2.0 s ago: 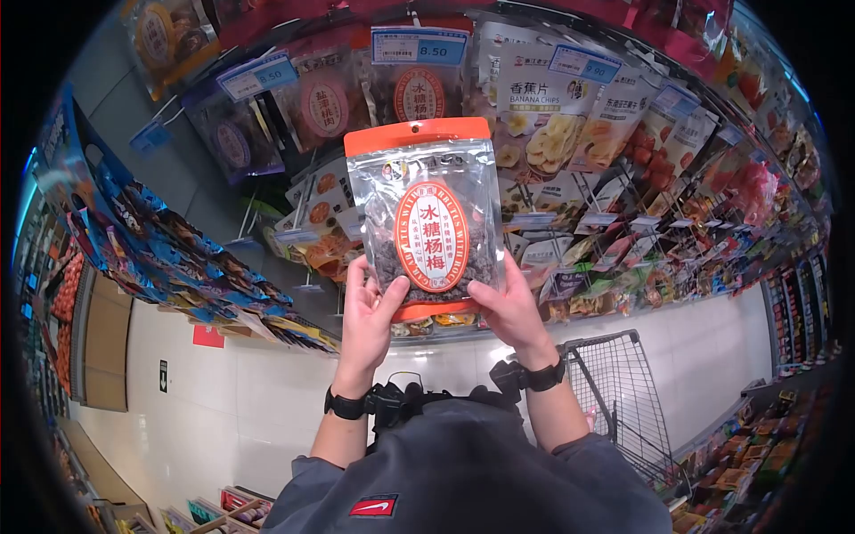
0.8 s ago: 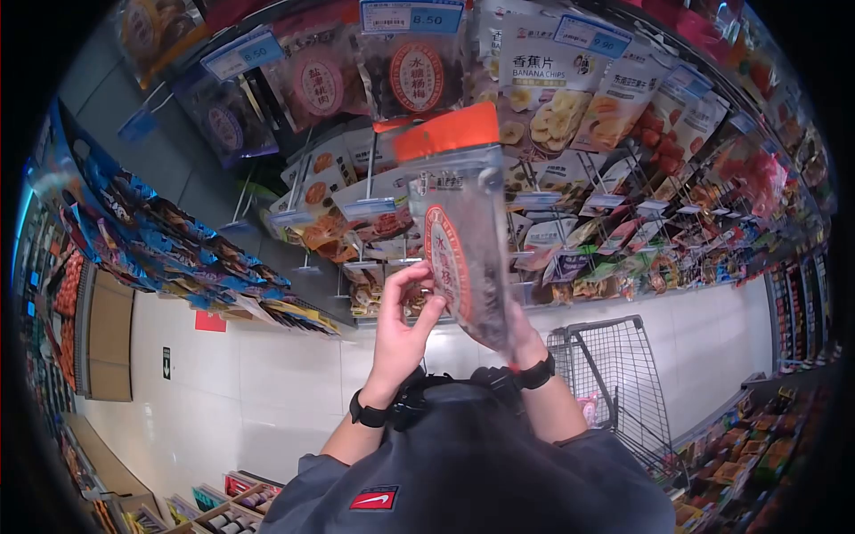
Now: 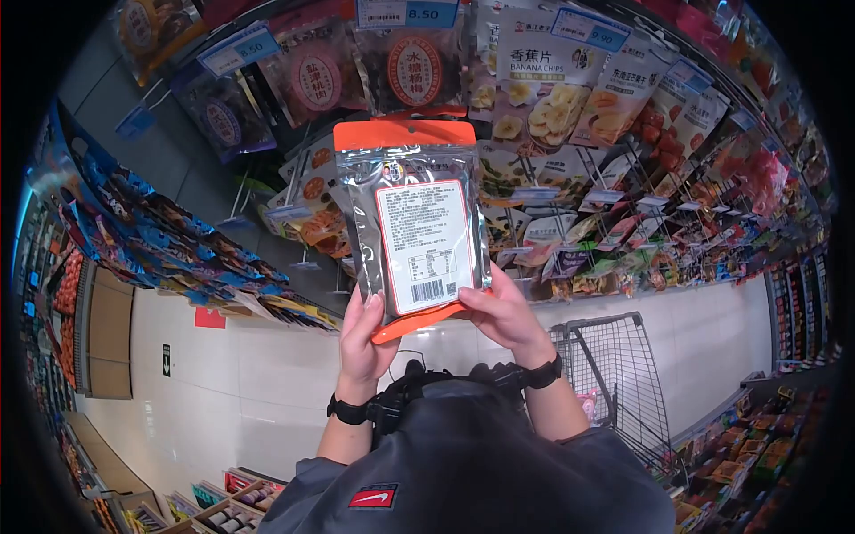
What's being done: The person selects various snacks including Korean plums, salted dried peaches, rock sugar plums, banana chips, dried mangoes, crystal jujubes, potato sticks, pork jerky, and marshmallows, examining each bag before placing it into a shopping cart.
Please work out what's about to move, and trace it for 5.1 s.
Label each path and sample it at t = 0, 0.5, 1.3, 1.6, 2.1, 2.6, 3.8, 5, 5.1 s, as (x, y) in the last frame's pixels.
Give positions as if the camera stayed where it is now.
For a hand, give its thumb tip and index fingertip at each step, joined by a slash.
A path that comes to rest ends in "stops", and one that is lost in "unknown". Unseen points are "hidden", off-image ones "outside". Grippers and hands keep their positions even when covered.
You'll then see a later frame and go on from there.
orange-trimmed bag of rock sugar plums: (412, 230) (427, 213) (461, 220) (440, 209) (429, 215) (423, 257) (439, 250) (450, 254) (464, 255)
left hand: (374, 298)/(383, 262) (404, 295)/(370, 253) (410, 310)/(423, 270) (399, 296)/(383, 257) (403, 295)/(380, 262) (396, 293)/(379, 270) (388, 303)/(372, 254) (378, 281)/(402, 275) (420, 300)/(421, 281)
right hand: (464, 291)/(454, 258) (477, 279)/(461, 257) (469, 289)/(460, 257) (491, 270)/(489, 236) (484, 270)/(483, 234) (481, 282)/(476, 261) (499, 286)/(497, 239) (511, 278)/(495, 263) (506, 292)/(504, 275)

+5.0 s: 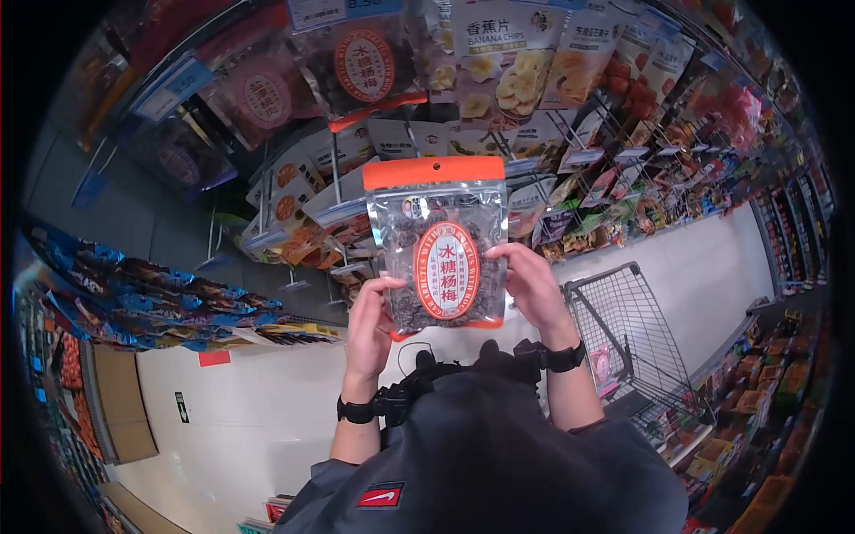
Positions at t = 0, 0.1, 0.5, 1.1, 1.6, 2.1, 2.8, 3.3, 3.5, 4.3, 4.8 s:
orange-trimmed bag of rock sugar plums: (440, 248) (454, 246) (532, 253) (647, 307) (649, 345) (627, 363) (619, 355) stops
left hand: (373, 295)/(396, 282) (420, 304)/(416, 284) (503, 306)/(496, 273) (636, 310)/(632, 289) (654, 335)/(651, 330) (622, 351)/(621, 347) (609, 353)/(609, 344) (633, 329)/(632, 329) (610, 311)/(610, 307) (476, 113)/(447, 94) (501, 118)/(487, 109)
right hand: (508, 262)/(489, 251) (506, 278)/(501, 260) (574, 298)/(588, 279) (655, 333)/(652, 320) (656, 366)/(654, 363) (629, 372)/(623, 370) (630, 377)/(621, 373) (623, 339)/(614, 335) (606, 312)/(595, 308) (555, 104)/(563, 80) (559, 112)/(552, 96)

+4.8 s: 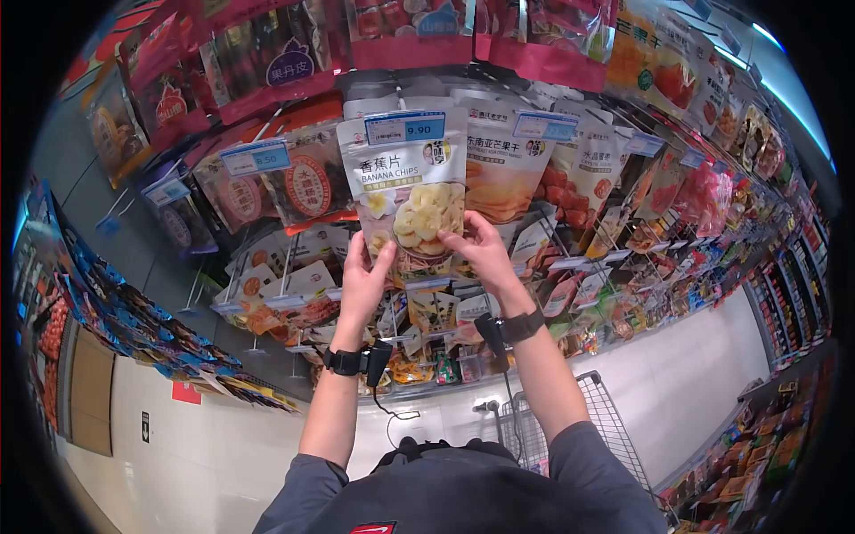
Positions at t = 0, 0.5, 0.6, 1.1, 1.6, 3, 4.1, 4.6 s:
white bag of banana chips: (407, 190) (413, 214) (413, 233) (425, 302) (426, 310) (409, 325) (426, 316) (412, 328)
left hand: (388, 243)/(384, 234) (402, 288)/(386, 260) (407, 307)/(393, 278) (415, 369)/(406, 344) (423, 383)/(394, 346) (379, 405)/(402, 367) (408, 376)/(376, 350) (407, 405)/(400, 350)
right hand: (444, 235)/(447, 218) (458, 270)/(461, 246) (459, 287)/(462, 258) (456, 370)/(454, 333) (476, 359)/(456, 340) (449, 377)/(448, 336) (459, 374)/(449, 352) (456, 381)/(442, 347)

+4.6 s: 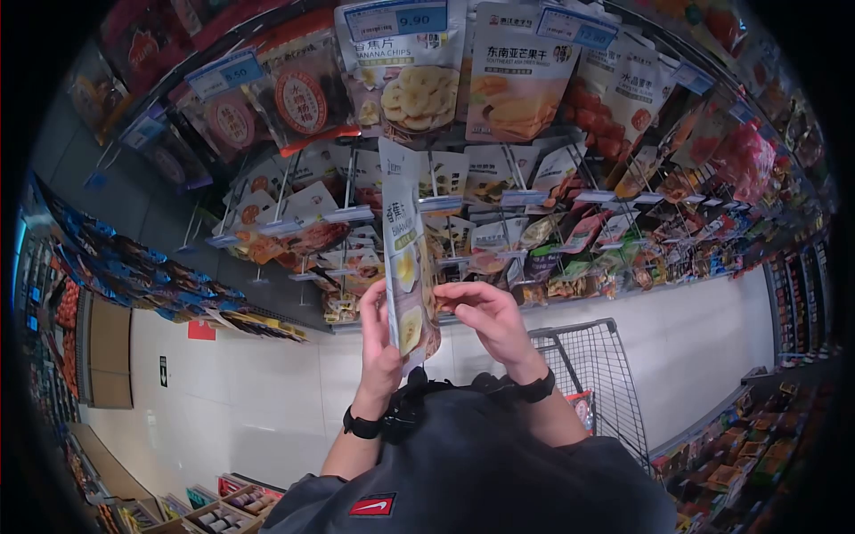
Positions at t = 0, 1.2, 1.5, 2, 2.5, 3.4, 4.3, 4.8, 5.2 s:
white bag of banana chips: (407, 256) (431, 308) (431, 320) (426, 276) (422, 306) (449, 287) (602, 370) (587, 384) (557, 385)
left hand: (393, 352)/(395, 282) (389, 314)/(376, 294) (385, 315)/(382, 296) (379, 314)/(368, 298) (352, 309)/(376, 293) (418, 324)/(419, 305) (584, 361)/(582, 345) (594, 365)/(587, 349) (567, 365)/(562, 360)
right hand: (459, 321)/(445, 280) (469, 302)/(465, 284) (467, 307)/(463, 288) (468, 301)/(481, 256) (493, 284)/(460, 281) (492, 309)/(480, 294) (617, 398)/(620, 389) (591, 409)/(588, 405) (553, 408)/(550, 406)

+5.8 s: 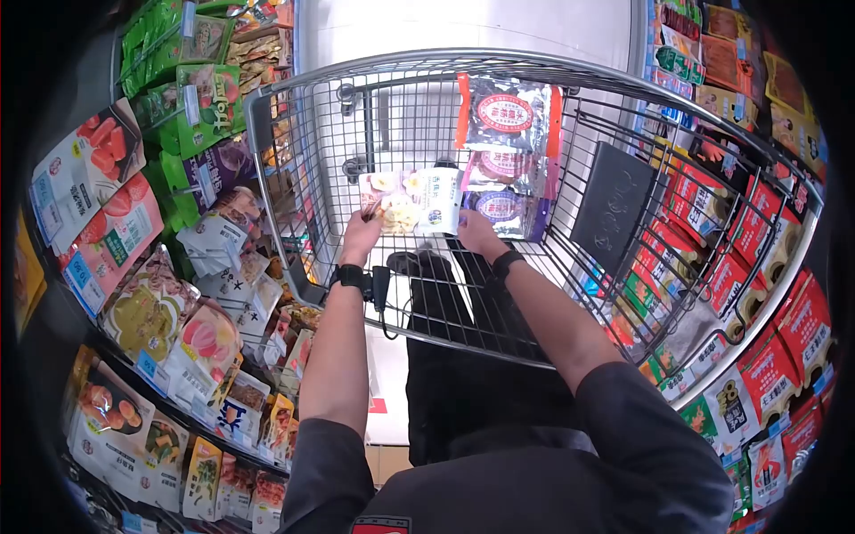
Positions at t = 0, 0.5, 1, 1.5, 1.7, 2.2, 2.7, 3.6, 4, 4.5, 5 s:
left hand: (380, 218)/(371, 212) (344, 236)/(335, 218) (297, 469)/(286, 447) outside outside outside outside outside outside outside outside
right hand: (456, 226)/(453, 217) (452, 237)/(457, 238) (361, 395)/(354, 376) outside outside outside unknown

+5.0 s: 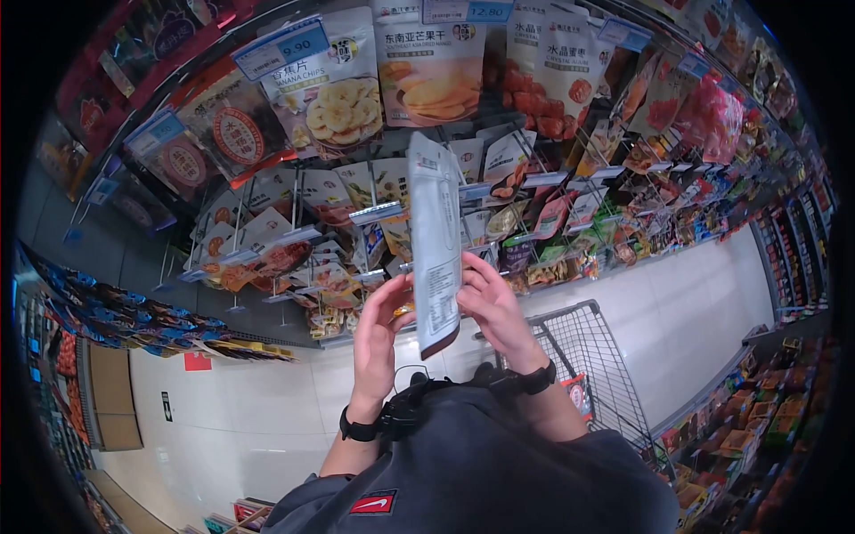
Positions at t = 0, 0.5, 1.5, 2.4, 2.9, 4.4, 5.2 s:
white and peach bag of dried mango: (436, 244) (420, 244) (417, 245) (394, 243) (423, 250) (416, 263) (424, 268)
left hand: (377, 325)/(399, 280) (381, 303)/(382, 280) (384, 299)/(384, 277) (401, 313)/(383, 274) (402, 309)/(385, 273) (386, 303)/(378, 286) (357, 309)/(382, 287)
right hand: (462, 294)/(461, 255) (465, 301)/(454, 276) (461, 294)/(449, 278) (451, 316)/(436, 294) (468, 289)/(465, 259) (469, 294)/(463, 279) (497, 272)/(469, 280)

